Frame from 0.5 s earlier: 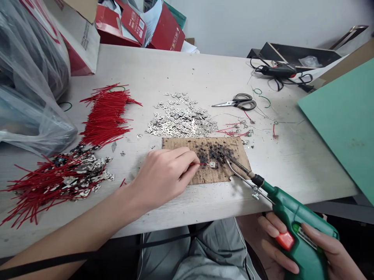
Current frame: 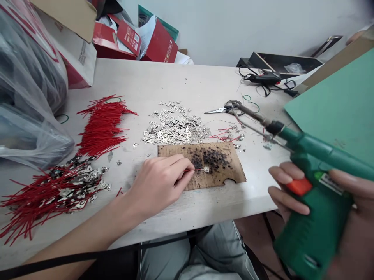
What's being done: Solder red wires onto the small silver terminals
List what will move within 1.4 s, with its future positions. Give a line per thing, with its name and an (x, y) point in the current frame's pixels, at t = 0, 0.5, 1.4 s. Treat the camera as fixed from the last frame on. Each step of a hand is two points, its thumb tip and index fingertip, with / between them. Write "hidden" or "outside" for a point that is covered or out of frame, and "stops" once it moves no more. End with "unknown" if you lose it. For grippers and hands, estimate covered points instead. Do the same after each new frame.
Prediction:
green soldering gun: (318, 175) (237, 94) (236, 104)
right hand: (332, 156)/(307, 143) (236, 87)/(230, 98) (232, 98)/(230, 100)

